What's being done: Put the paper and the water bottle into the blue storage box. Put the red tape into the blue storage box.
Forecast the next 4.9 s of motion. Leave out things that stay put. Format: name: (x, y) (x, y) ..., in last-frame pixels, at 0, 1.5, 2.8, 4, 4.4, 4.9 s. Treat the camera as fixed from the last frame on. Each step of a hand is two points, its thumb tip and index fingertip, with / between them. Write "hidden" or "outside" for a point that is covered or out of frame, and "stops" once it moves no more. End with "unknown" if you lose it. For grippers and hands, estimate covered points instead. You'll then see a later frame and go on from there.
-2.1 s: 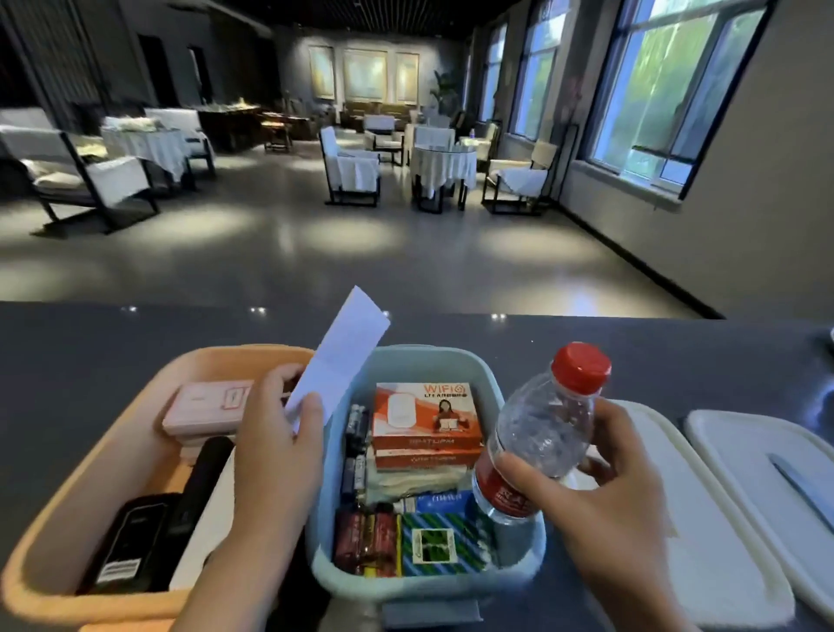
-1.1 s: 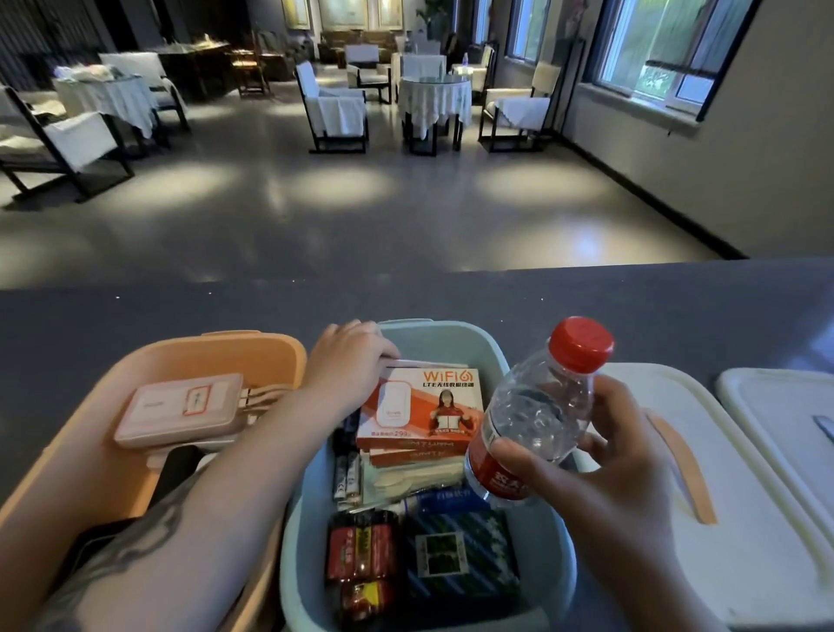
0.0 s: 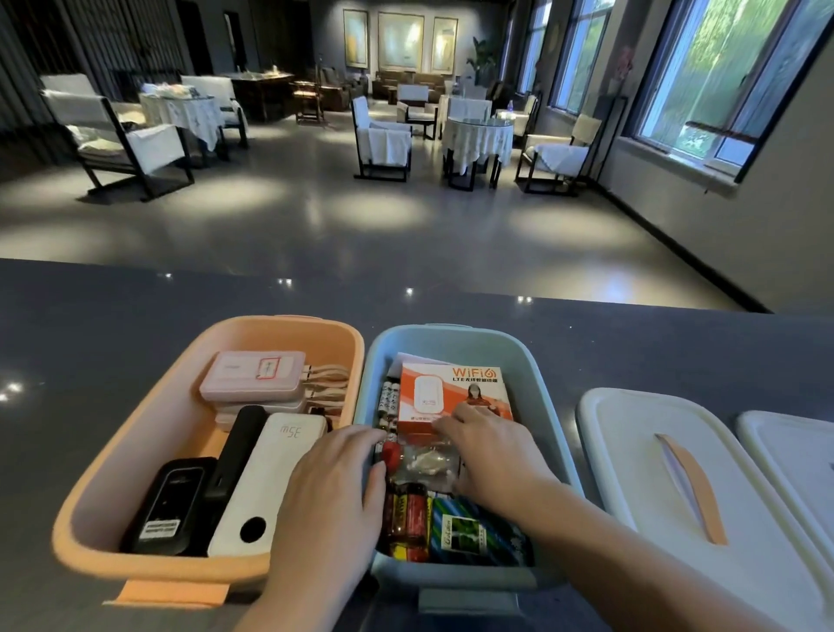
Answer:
left hand: (387, 456)/(392, 418) outside outside outside outside outside
right hand: (447, 469)/(433, 422) outside outside outside outside outside

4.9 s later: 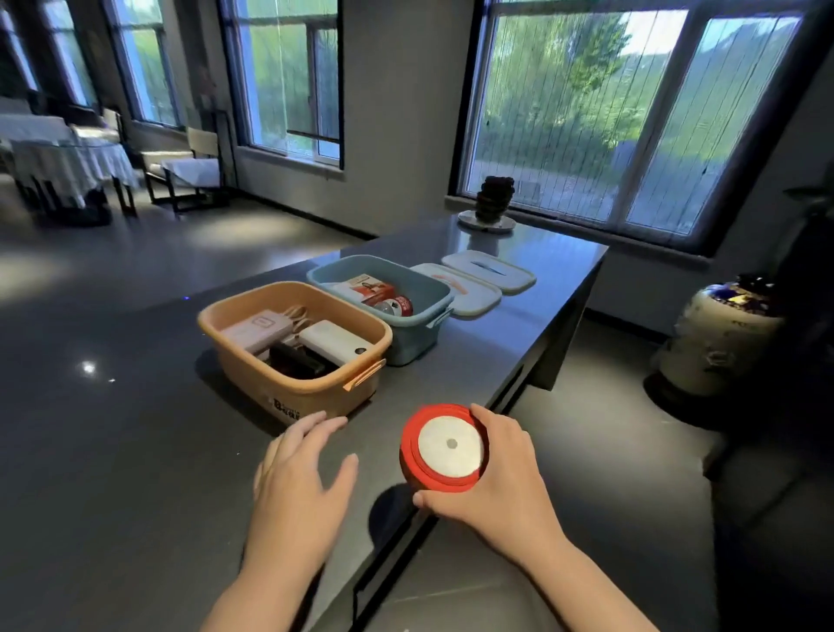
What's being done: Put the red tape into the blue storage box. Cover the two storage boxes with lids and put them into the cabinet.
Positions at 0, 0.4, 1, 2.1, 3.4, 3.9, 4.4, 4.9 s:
red tape roll with white center: (446, 447) (465, 347) (437, 272) (412, 313) (458, 266) stops
white lid with blue handle: (489, 270) (489, 270) (489, 270) (489, 270) (489, 270) (493, 269) (500, 257) (478, 227)
left hand: (352, 450)/(347, 410) (403, 333)/(395, 307) (397, 286)/(385, 269) (397, 294)/(382, 284) (481, 261)/(478, 251) (504, 277)/(495, 271) (504, 274)/(493, 264) (480, 241)/(462, 232)
right hand: (414, 503)/(469, 398) (449, 379)/(471, 324) (436, 295)/(425, 265) (414, 330)/(396, 304) (509, 259)/(508, 252) (487, 266)/(490, 263) (489, 257)/(497, 260) (458, 229)/(464, 228)

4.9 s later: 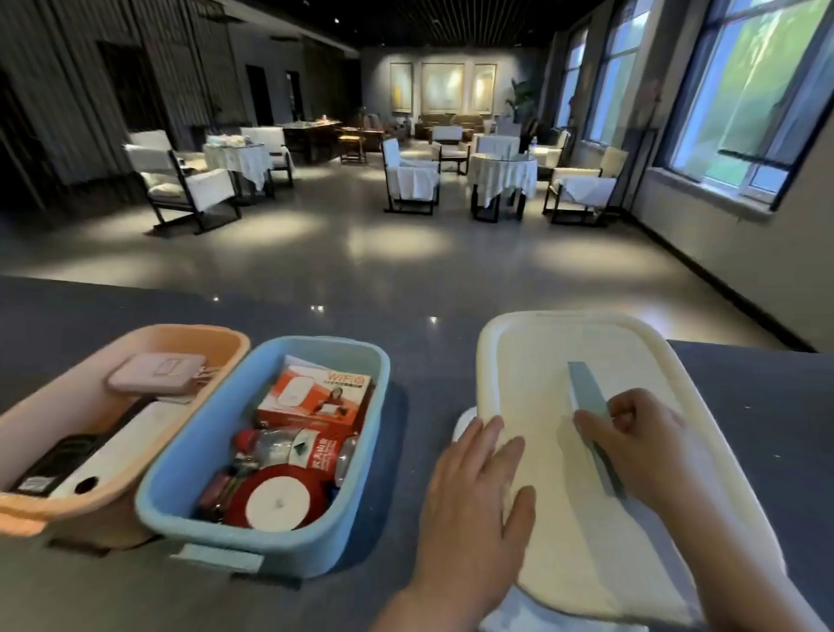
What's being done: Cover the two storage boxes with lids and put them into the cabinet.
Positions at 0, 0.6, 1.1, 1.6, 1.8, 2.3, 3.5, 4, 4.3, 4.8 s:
white lid with blue handle: (606, 443) (321, 407) (316, 431) (299, 430) (313, 426) stops
white lid with orange handle: (521, 612) (521, 612) (521, 612) (521, 612) (521, 612) (521, 510) (51, 401) outside (14, 396) (16, 387)
orange storage box: (104, 430) (104, 430) (104, 430) (104, 430) (104, 430) (104, 430) (104, 430) (104, 430) (104, 430) (94, 466)
left hand: (534, 483)/(525, 425) (213, 416)/(236, 382) (199, 426)/(223, 393) (225, 418)/(248, 385) (325, 452)/(351, 417) (483, 561)/(487, 509) (68, 424)/(83, 375) outside/(26, 375) (21, 407)/(52, 374) (58, 383)/(92, 351)
right hand: (580, 410)/(607, 417) (302, 376)/(322, 387) (284, 401)/(308, 409) (288, 401)/(323, 397) (393, 437)/(416, 438) (524, 496)/(557, 483) (163, 374)/(194, 352) (71, 379)/(122, 362) (82, 383)/(131, 370) (91, 387)/(103, 392)

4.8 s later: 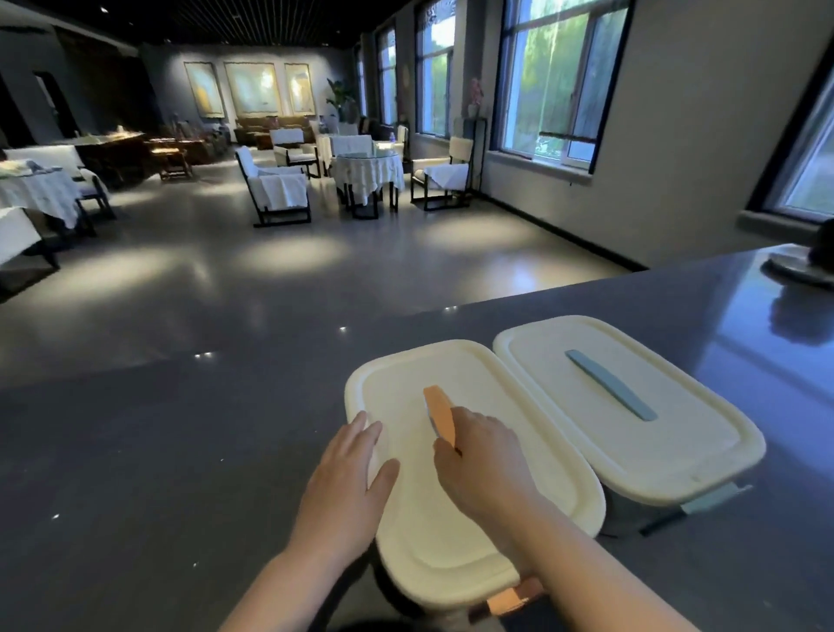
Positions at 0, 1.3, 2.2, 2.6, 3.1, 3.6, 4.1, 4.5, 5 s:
white lid with orange handle: (459, 450) (451, 453) (307, 486) (282, 491) (280, 500) (289, 491) (335, 471) stops
orange storage box: (467, 521) (422, 520) (313, 556) (328, 527) stops
left hand: (394, 452)/(380, 410) (366, 383)/(352, 355) (163, 532)/(114, 496) (352, 454)/(339, 421) (350, 458)/(338, 424) (293, 460)/(296, 428) (111, 564)/(108, 552) (106, 573)/(81, 537) (99, 565)/(84, 524)
right hand: (445, 437)/(446, 440) (476, 517)/(577, 484) (388, 427)/(398, 390) (390, 458)/(417, 448) (388, 456)/(410, 425) (336, 474)/(345, 417) (136, 562)/(125, 517) stops

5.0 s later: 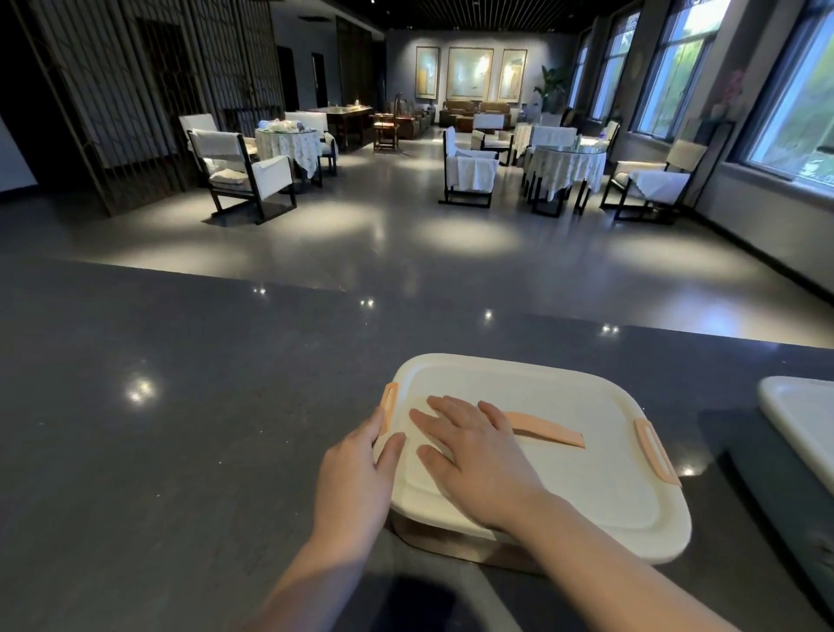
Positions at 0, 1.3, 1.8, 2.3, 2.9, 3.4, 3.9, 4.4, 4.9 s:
white lid with blue handle: (805, 424) (805, 424) outside outside outside outside outside outside outside
white lid with orange handle: (534, 443) (471, 425) stops
blue storage box: (788, 502) (788, 502) outside outside outside outside stops
left hand: (397, 432)/(387, 397) outside outside outside outside outside outside outside outside/(766, 434)
right hand: (421, 441)/(411, 406) outside outside outside outside outside outside outside outside

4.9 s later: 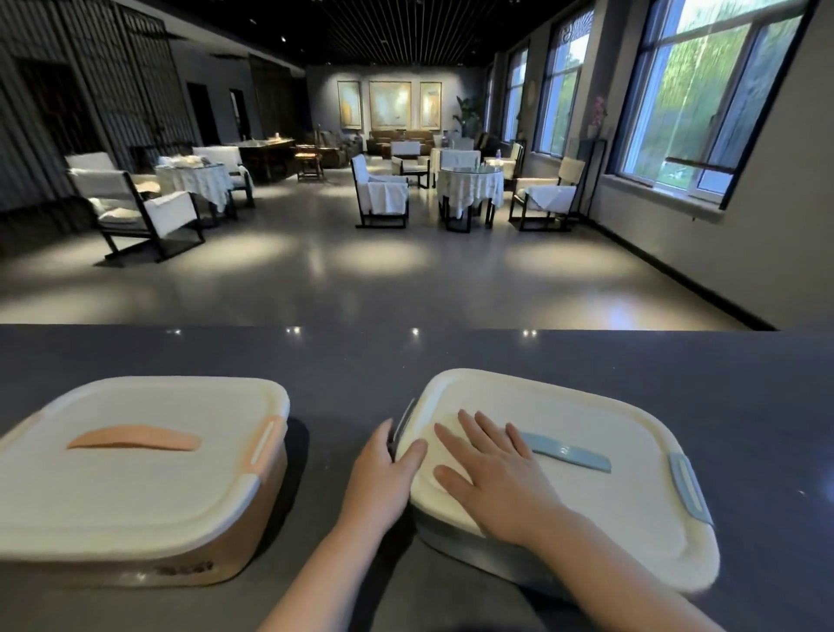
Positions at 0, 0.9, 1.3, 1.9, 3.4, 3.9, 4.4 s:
white lid with blue handle: (554, 464) (556, 462) (540, 455) (543, 457) hidden hidden hidden
left hand: (423, 436)/(395, 412) (421, 428)/(411, 398) (444, 422)/(430, 389) (449, 414)/(435, 384) unknown
right hand: (437, 463)/(437, 416) (438, 460)/(438, 416) (580, 481)/(571, 456) (653, 474)/(673, 446) unknown

